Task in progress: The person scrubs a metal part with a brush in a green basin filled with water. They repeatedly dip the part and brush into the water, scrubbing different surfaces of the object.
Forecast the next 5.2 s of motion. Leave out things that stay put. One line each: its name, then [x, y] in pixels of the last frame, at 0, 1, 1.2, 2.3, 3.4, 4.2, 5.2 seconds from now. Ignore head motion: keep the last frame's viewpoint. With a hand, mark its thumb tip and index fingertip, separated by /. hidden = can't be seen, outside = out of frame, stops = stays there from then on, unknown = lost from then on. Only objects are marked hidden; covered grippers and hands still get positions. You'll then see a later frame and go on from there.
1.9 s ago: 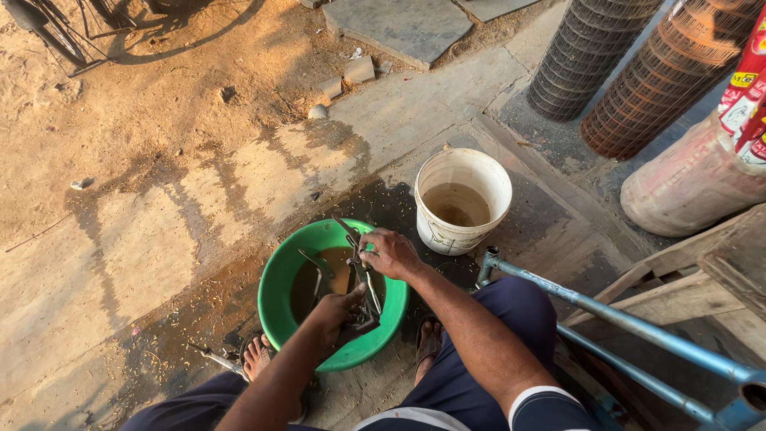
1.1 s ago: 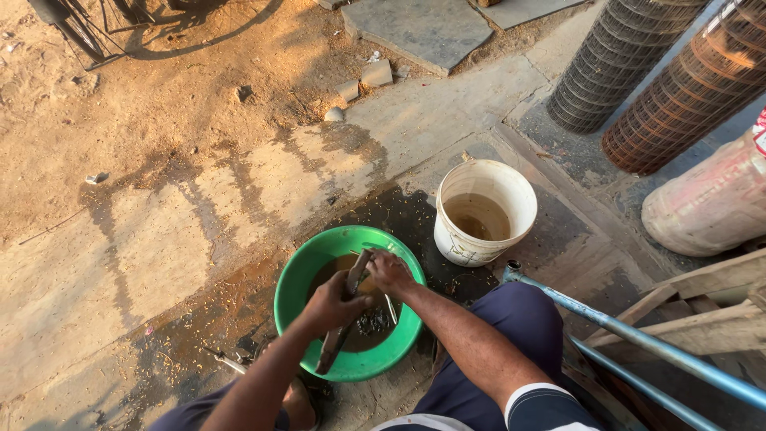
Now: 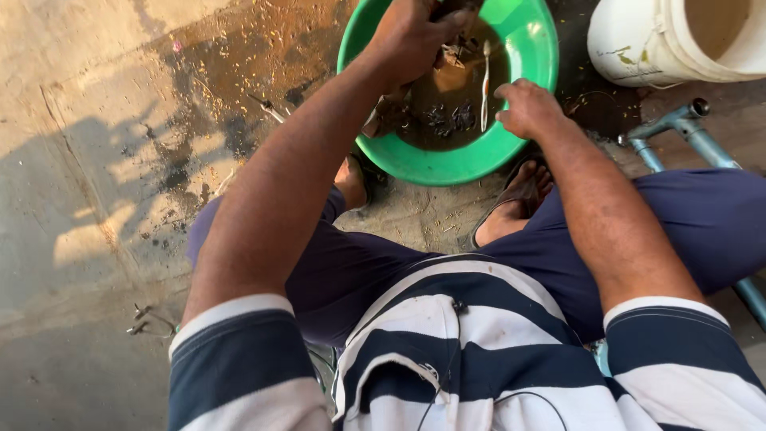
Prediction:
rusty metal bicycle stand: [413, 60] outside [494, 35] [491, 21] [491, 38] [494, 36] outside
dark scrubbing rag: [449, 119] [537, 46] [509, 18] [487, 34] outside outside outside
left hand: [461, 16]/[453, 6] [493, 37]/[489, 0] [491, 64]/[490, 19] [491, 66]/[473, 46] [489, 65]/[479, 42] [492, 66]/[482, 41] [497, 34]/[489, 0]
right hand: [498, 118]/[499, 93] [538, 59]/[547, 20] [518, 36]/outside [520, 50]/[493, 8] [524, 10]/outside outside outside

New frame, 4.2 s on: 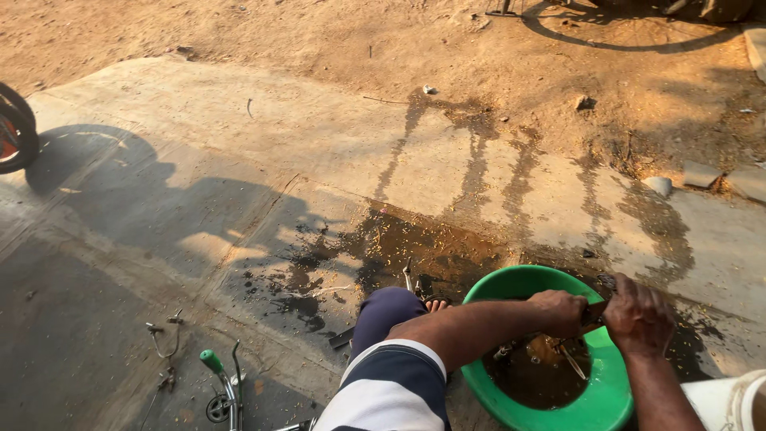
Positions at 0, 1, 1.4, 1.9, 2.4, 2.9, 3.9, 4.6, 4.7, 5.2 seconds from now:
rusty metal bicycle stand: [591, 314] [612, 291] [576, 290] [579, 298] [593, 296] [591, 286] [593, 292] [602, 300] stops
dark scrubbing rag: [616, 291] [698, 290] [531, 373] [558, 372] [632, 300] [609, 312] [549, 392] [623, 275] [646, 272] [598, 329]
left hand: [584, 331]/[581, 313] [597, 312]/[596, 291] [572, 310]/[566, 284] [563, 313]/[570, 286] [573, 310]/[578, 292] [572, 297]/[576, 283] [564, 308]/[576, 291] [573, 315]/[583, 301] [576, 314]/[584, 300] [586, 313]/[593, 288]
right hand: [625, 295]/[621, 276] [692, 285]/[698, 277] [524, 384]/[533, 365] [560, 377]/[562, 366] [614, 291]/[619, 288] [594, 307]/[601, 302] [559, 384]/[560, 377] [635, 264]/[631, 269] [661, 261]/[649, 261] [610, 310]/[601, 302]

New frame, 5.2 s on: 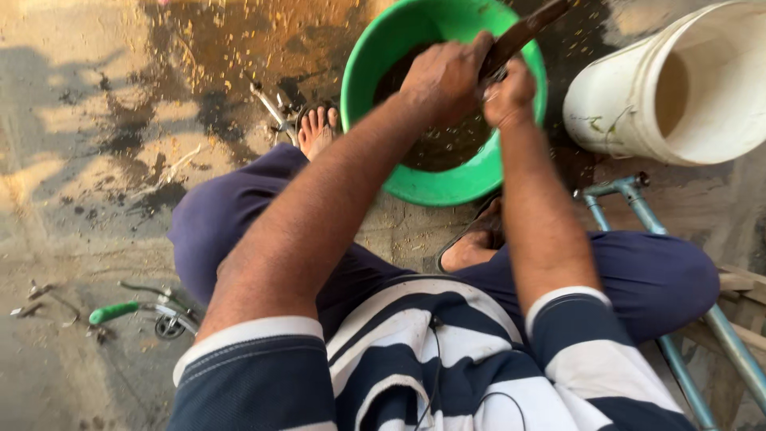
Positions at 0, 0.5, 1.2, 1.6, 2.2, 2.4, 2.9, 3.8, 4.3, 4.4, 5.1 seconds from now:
rusty metal bicycle stand: [503, 50] [472, 90] [482, 97] [474, 55] [486, 32] [483, 42] [482, 41] [480, 24] [489, 32] [492, 32] [490, 38]
dark scrubbing rag: [493, 79] [439, 166] [529, 55] [454, 72] [475, 42] [521, 3] [498, 31] [460, 64] [498, 83] [538, 47] [537, 7]
left hand: [482, 80]/[487, 38] [465, 25]/[485, 78] [463, 136]/[450, 118] [448, 98]/[439, 80] [462, 88]/[454, 65] [462, 91]/[454, 70] [462, 85]/[451, 71] [459, 74]/[448, 59] [463, 96]/[456, 73] [465, 98]/[463, 71] [465, 98]/[462, 75]
right hand: [505, 48]/[494, 41] [452, 177]/[442, 161] [525, 70]/[520, 39] [487, 72]/[447, 64] [508, 44]/[482, 33] [536, 3]/[512, 2] [509, 39]/[489, 24] [451, 64]/[447, 41] [494, 89]/[477, 79] [519, 51]/[520, 42] outside

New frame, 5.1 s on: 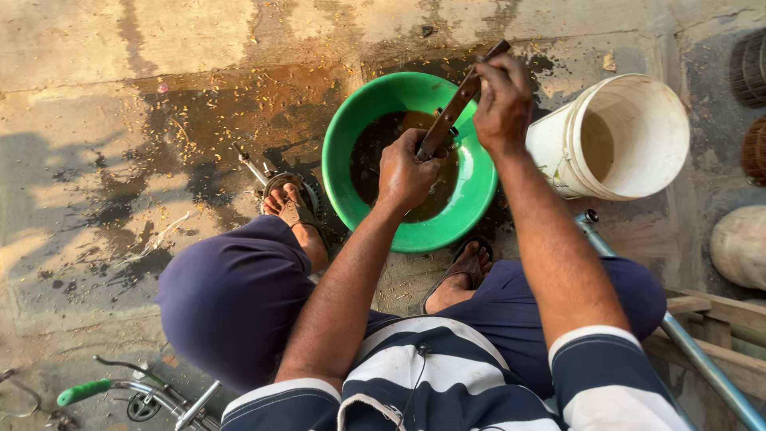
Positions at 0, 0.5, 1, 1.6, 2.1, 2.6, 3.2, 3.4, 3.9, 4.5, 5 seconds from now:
rusty metal bicycle stand: [452, 110] [440, 111] [439, 101] [446, 94] [449, 116] [414, 116] [427, 127] [461, 125] [472, 131] [460, 126] [465, 130]
dark scrubbing rag: [486, 81] [445, 181] [481, 154] [463, 131] [466, 140] [436, 165] [444, 183] [433, 181] [509, 137] [463, 152] [466, 162]
left hand: [438, 158]/[434, 140] [397, 113]/[439, 128] [395, 102]/[450, 104] [440, 113]/[463, 114] [389, 91]/[445, 76] [421, 95]/[428, 93] [424, 92]/[428, 112] [441, 98]/[442, 124] [473, 129]/[458, 132] [463, 117]/[449, 122] [457, 109]/[444, 136]
right hand: [489, 73]/[480, 64] [448, 209]/[441, 186] [481, 164]/[475, 147] [465, 119]/[461, 113] [444, 142]/[462, 134] [422, 172]/[428, 165] [438, 186]/[438, 176] [441, 204]/[431, 194] [505, 139]/[508, 127] [465, 154]/[459, 148] [461, 164]/[467, 154]

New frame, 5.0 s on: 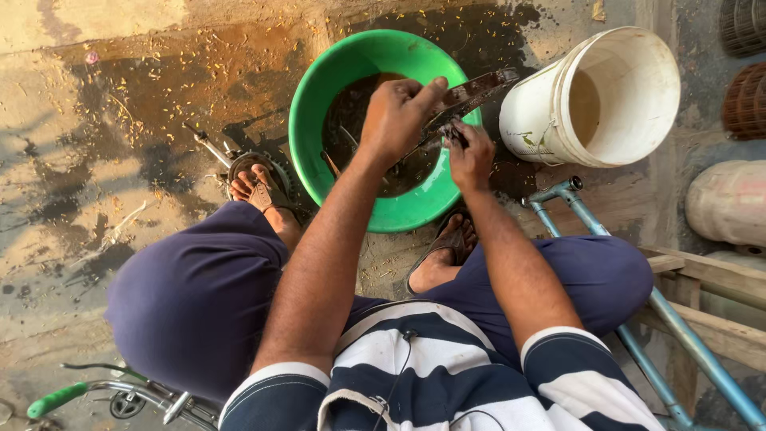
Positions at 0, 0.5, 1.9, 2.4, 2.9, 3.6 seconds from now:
rusty metal bicycle stand: [452, 105] [432, 110] [428, 113] [406, 144] [407, 129] [431, 106]
dark scrubbing rag: [454, 134] [426, 151] [478, 105] [416, 162] [448, 107] [432, 111]
left hand: [443, 81]/[429, 111] [397, 58]/[415, 105] [442, 81]/[437, 91] [438, 89]/[430, 79] [432, 110]/[432, 99] [426, 91]/[415, 80]
right hand: [448, 136]/[454, 125] [424, 184]/[419, 157] [450, 95]/[464, 86] [404, 164]/[412, 154] [445, 113]/[442, 100] [436, 106]/[429, 92]

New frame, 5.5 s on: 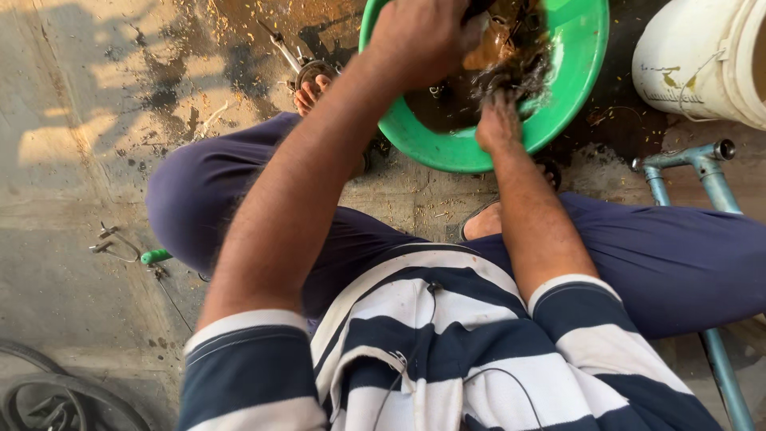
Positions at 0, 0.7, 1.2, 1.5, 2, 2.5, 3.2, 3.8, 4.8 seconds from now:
rusty metal bicycle stand: [473, 18] [509, 29] [483, 84] [499, 53] [520, 40] [523, 17] [497, 12] outside [496, 12]
dark scrubbing rag: [500, 81] [466, 70] [467, 71] [479, 87] [482, 76] [479, 81] [470, 78] hidden [531, 75]
left hand: [469, 16]/outside [465, 54]/[449, 31] [434, 77]/[428, 57] [443, 60]/[437, 40] [466, 47]/[457, 22] [466, 30]/[468, 4] [476, 17]/outside outside outside
right hand: [492, 125]/[486, 95] [467, 85]/[458, 71] [470, 78]/[468, 62] [479, 88]/[479, 71] [484, 74]/[487, 61] [480, 94]/[480, 78] [470, 83]/[476, 72] [472, 16]/outside [467, 94]/[469, 83]

